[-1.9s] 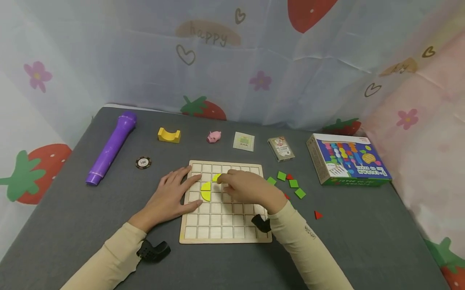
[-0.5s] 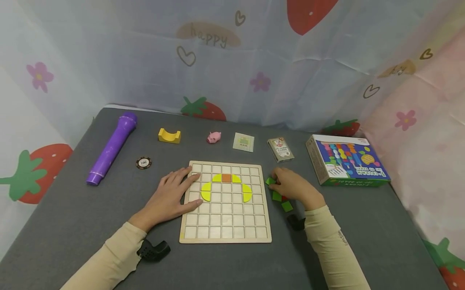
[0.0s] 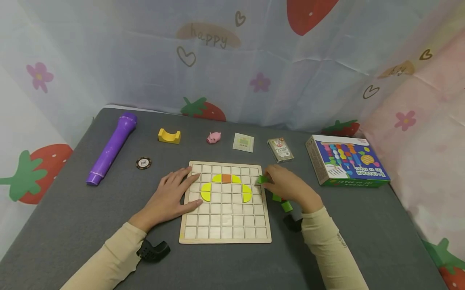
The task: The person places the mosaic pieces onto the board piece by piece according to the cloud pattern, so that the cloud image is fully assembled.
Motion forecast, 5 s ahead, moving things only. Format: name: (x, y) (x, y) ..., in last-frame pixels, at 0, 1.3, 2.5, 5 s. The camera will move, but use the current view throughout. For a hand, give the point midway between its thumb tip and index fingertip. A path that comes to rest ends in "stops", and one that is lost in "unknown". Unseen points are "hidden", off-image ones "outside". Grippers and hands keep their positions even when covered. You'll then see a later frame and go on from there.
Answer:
green square tile: (262, 180) (216, 186) stops
green square tile: (281, 176) (281, 176) hidden (229, 187)
right hand: (257, 179) (217, 186) (239, 173) (228, 186)

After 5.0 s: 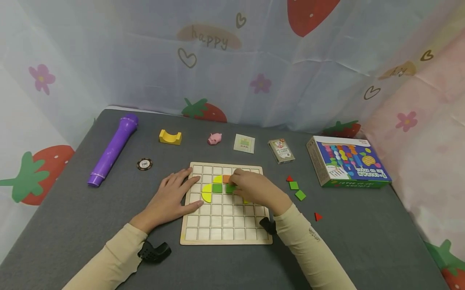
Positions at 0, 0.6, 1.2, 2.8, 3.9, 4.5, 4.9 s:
green square tile: (294, 185) (294, 185) (294, 185) (291, 183) (238, 189) stops
right hand: (229, 187) (226, 187) (242, 181) (283, 182) (238, 187) (233, 189) (229, 189)

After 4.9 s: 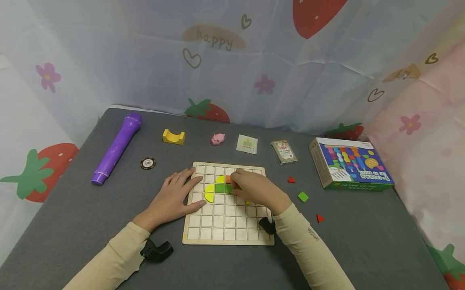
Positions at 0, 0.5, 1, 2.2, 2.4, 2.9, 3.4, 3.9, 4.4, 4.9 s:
green square tile: (303, 197) (302, 196) (302, 195) (286, 193) (271, 194) (249, 197) (242, 198) stops
right hand: (231, 189) (254, 182) (292, 190) (280, 190) (267, 192) (247, 196) (240, 198) (239, 199) (239, 198) (275, 194)

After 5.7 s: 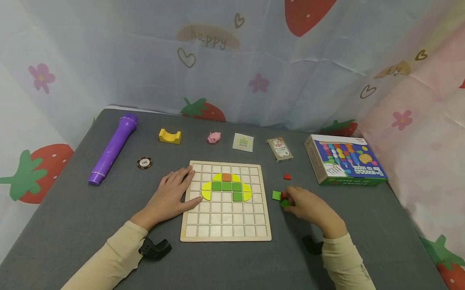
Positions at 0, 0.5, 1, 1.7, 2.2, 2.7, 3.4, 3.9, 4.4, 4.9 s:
green square tile: (285, 204) (283, 203) (252, 192) (220, 195) (215, 195) stops
green square tile: (276, 196) (276, 196) (276, 196) (276, 196) (276, 196) (276, 196) (276, 196) (276, 195) (274, 193) (252, 190)
right hand: (278, 200) (277, 200) (247, 192) (219, 194) (215, 196) (215, 195) (265, 185) (272, 193) (269, 192) (251, 189)

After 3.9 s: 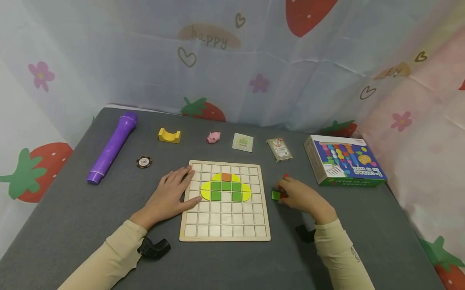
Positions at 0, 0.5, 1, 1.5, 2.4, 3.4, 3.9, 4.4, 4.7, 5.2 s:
green square tile: (275, 195) (274, 193) (252, 190) (231, 195) (225, 196) stops
red triangle tile: (287, 176) (287, 176) (287, 176) (287, 176) (287, 176) (287, 176) (286, 177) (286, 176) (275, 179) (233, 192)
right hand: (271, 193) (269, 192) (250, 189) (229, 194) (225, 195) (260, 173) (279, 175) (280, 176) (269, 177) (231, 189)

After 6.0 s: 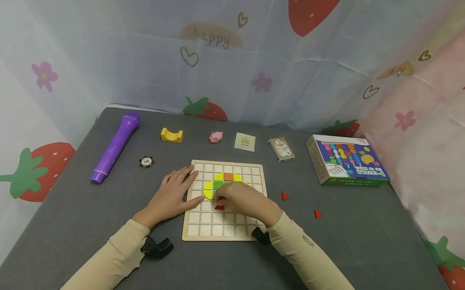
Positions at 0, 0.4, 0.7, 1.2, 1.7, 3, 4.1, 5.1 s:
red triangle tile: (285, 197) (285, 197) (285, 197) (285, 195) (285, 194) (264, 194) (228, 208) (229, 208)
right hand: (216, 202) (214, 204) (222, 198) (268, 185) (277, 190) (259, 189) (225, 202) (237, 194)

